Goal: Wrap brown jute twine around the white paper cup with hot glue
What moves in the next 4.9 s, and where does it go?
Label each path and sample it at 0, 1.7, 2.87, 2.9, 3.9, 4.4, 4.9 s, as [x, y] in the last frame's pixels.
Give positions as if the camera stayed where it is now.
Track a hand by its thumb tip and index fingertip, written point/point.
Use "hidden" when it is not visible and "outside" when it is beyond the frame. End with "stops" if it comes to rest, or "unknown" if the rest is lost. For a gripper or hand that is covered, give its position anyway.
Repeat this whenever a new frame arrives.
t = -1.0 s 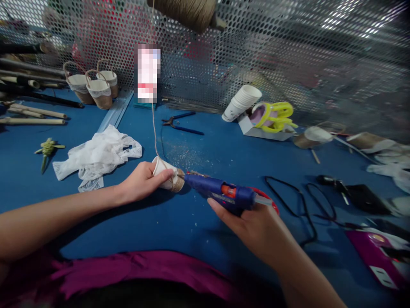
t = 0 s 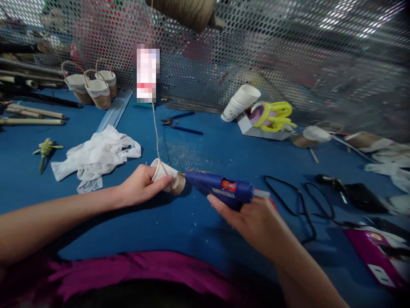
blue hot glue gun: [222, 188] [219, 198] [225, 185] [224, 185] [226, 186] [246, 175] [233, 147]
right hand: [212, 196]/[230, 217] [208, 206]/[205, 205] [212, 195]/[220, 212] [212, 194]/[220, 210] [213, 198]/[222, 214] [225, 185]/[232, 200] [224, 148]/[233, 159]

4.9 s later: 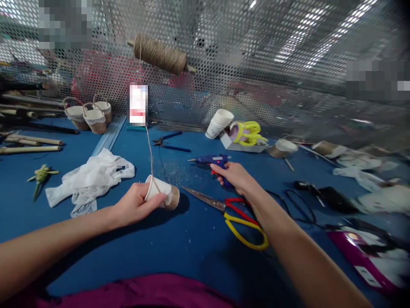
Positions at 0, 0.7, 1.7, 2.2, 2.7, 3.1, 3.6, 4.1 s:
white paper cup partly wrapped in twine: [162, 193] [167, 204] [166, 206] stops
strand of brown jute twine: [151, 151] [153, 151] [186, 153] [183, 154] [178, 155] [176, 154] [185, 151] [174, 153]
left hand: [163, 195]/[157, 207] [168, 207]/[161, 220] [171, 205]/[171, 211] [169, 209]/[170, 216] [168, 214]/[165, 224] [167, 215]/[165, 224] [169, 209]/[172, 215] [165, 217]/[163, 226]
right hand: [209, 164]/[218, 173] [156, 176]/[150, 182] [180, 175]/[181, 174] [178, 177]/[178, 178] [175, 181]/[176, 182] [174, 182]/[176, 183] [179, 175]/[180, 176] [173, 183]/[174, 184]

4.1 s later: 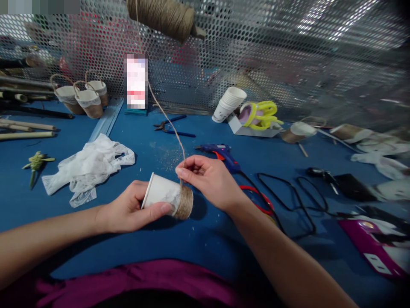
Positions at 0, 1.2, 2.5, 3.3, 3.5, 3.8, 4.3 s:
white paper cup partly wrapped in twine: [168, 198] [158, 174] [167, 173] [162, 177] [163, 179] [163, 183] [160, 180]
strand of brown jute twine: [177, 137] [154, 135] [165, 133] [159, 141] [162, 141] [160, 142] [154, 138]
left hand: [168, 206]/[165, 215] [161, 164]/[167, 168] [169, 178]/[172, 172] [170, 187]/[170, 176] [170, 189]/[170, 181] [170, 187]/[170, 189] [165, 177]/[166, 183]
right hand: [177, 170]/[178, 171] [173, 178]/[174, 174] [184, 180]/[189, 184] [182, 184]/[179, 177] [175, 192]/[166, 175] [178, 187]/[167, 171] [222, 159]/[222, 150]

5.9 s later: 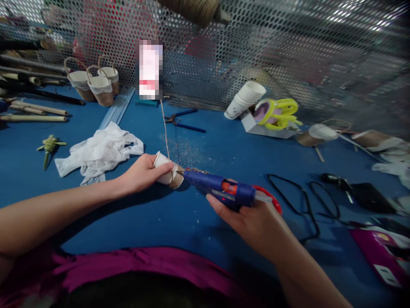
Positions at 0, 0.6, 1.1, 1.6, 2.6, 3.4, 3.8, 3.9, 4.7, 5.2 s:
right hand: [210, 197]/[207, 193] [212, 193]/[228, 214] [211, 198]/[216, 208] [211, 196]/[221, 211] [210, 203]/[210, 207] [210, 203]/[211, 207] [211, 203]/[211, 208] [210, 202]/[210, 207] [212, 197]/[214, 206] [212, 193]/[213, 204]

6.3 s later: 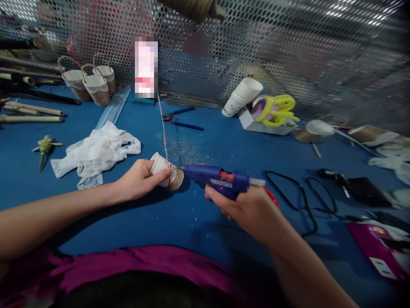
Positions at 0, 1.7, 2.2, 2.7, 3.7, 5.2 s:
blue hot glue gun: [220, 180] [223, 192] [226, 187] [222, 181] [219, 194] [227, 147]
right hand: [210, 190]/[211, 200] [210, 202]/[209, 206] [210, 196]/[215, 205] [210, 193]/[211, 205] [207, 206]/[203, 206] [225, 147]/[231, 159]

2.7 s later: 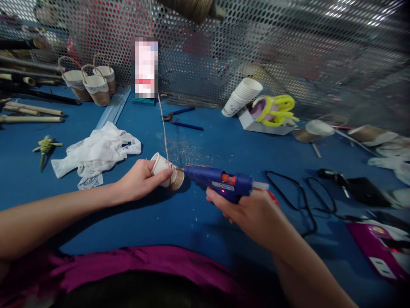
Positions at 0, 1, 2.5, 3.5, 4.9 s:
white paper cup partly wrapped in twine: [167, 173] [168, 171] [168, 173] [171, 180] [173, 183]
blue hot glue gun: [222, 181] [219, 194] [227, 147] stops
strand of brown jute twine: [165, 131] [164, 131] [163, 128] [192, 126] [192, 128]
left hand: [170, 171]/[167, 182] [170, 167]/[172, 175] [170, 172]/[170, 181] [176, 172]/[175, 181] [176, 179]/[180, 184]
right hand: [210, 193]/[211, 205] [208, 206]/[203, 206] [225, 147]/[231, 159] [185, 159]/[186, 160] [185, 160]/[186, 163]

